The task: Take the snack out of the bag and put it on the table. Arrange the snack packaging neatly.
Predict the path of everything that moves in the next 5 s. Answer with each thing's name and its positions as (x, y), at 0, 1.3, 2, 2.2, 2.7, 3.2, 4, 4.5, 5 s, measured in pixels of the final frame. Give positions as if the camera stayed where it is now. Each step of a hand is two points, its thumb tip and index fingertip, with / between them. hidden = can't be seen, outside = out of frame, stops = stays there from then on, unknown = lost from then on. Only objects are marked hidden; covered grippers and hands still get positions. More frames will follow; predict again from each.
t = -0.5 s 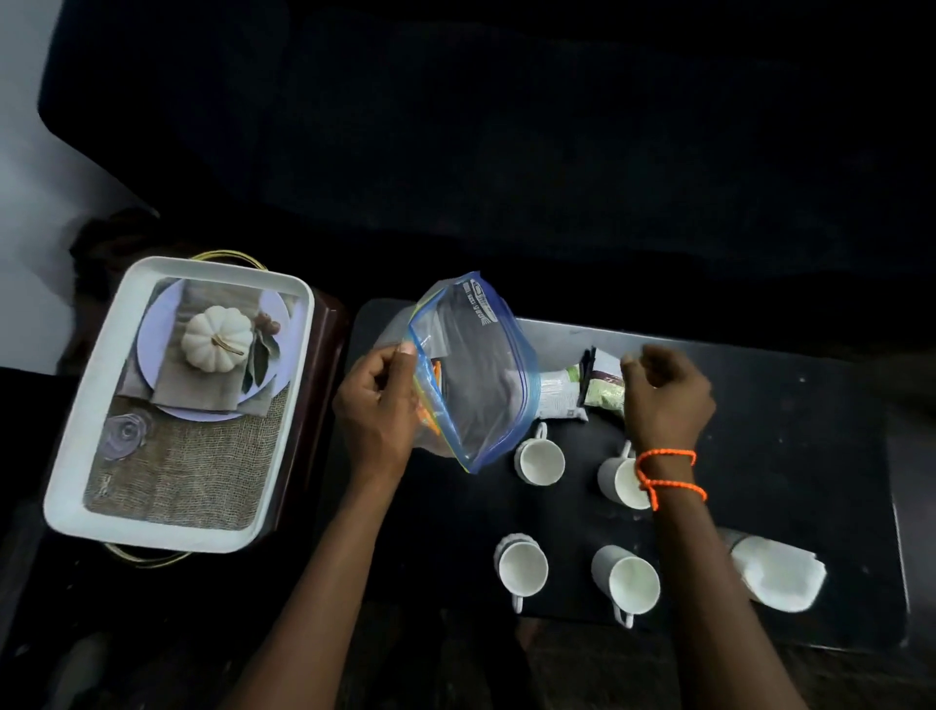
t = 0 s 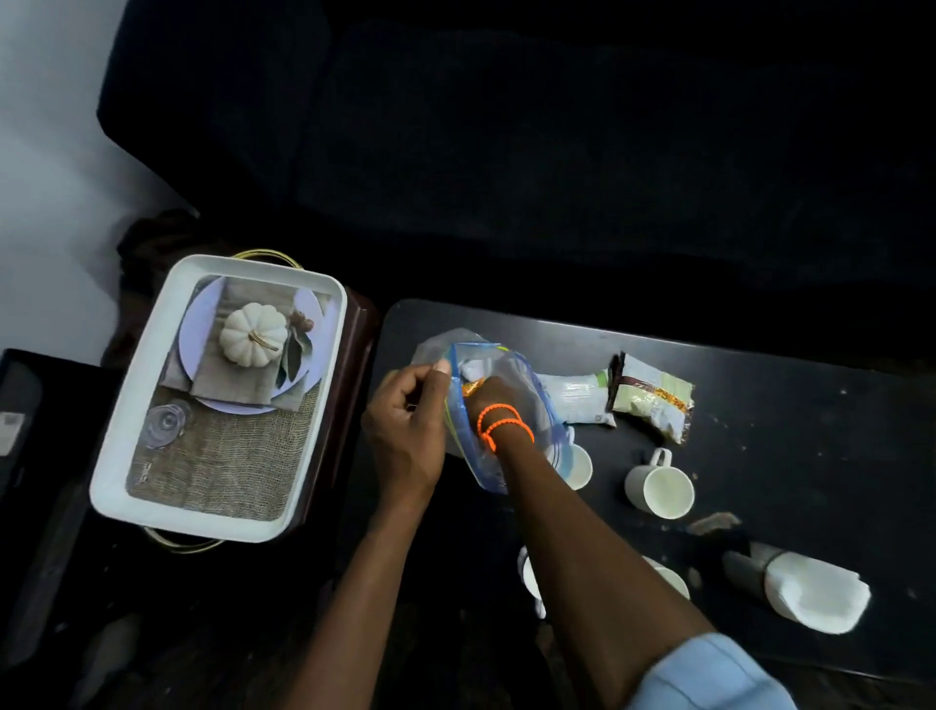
clear zip bag with blue seal: (494, 403) (522, 383) (701, 406) (768, 449) outside outside outside hidden hidden
orange and yellow snack packet: (472, 389) (573, 372) stops
left hand: (438, 361)/(448, 378) (481, 348)/(504, 352) (684, 423)/(678, 368) (733, 435)/(773, 434) outside outside outside (875, 471)/(874, 453) (649, 361)/(659, 355)
right hand: (447, 379)/(458, 401) (520, 409)/(525, 334) (711, 475)/(710, 442) (820, 545)/(891, 424) outside outside outside (935, 500)/outside (674, 424)/(681, 396)

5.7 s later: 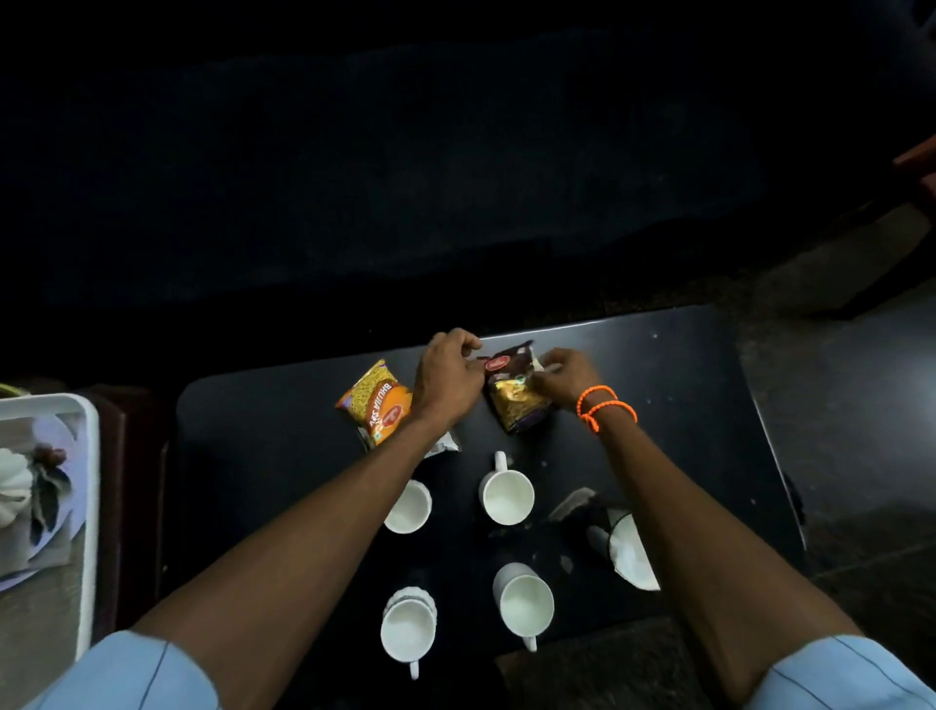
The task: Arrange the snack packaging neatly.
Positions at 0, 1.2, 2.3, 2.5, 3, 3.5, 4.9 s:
orange and yellow snack packet: (376, 403) (376, 403) (354, 408) (349, 410) (360, 404) (349, 400) (347, 412)
green and white snack packet: (442, 442) (442, 442) (442, 442) (442, 442) (415, 439) (429, 411) (436, 403)
left hand: (471, 366)/(475, 350) (513, 380)/(505, 344) (343, 414)/(334, 388) (341, 421)/(333, 395) (366, 407)/(363, 386) (384, 419)/(384, 395) (423, 427)/(422, 381)
right hand: (533, 381)/(538, 371) (538, 377)/(541, 347) (357, 412)/(354, 392) (348, 415)/(350, 391) (419, 431)/(448, 408) (440, 417)/(451, 394) (442, 418)/(442, 382)

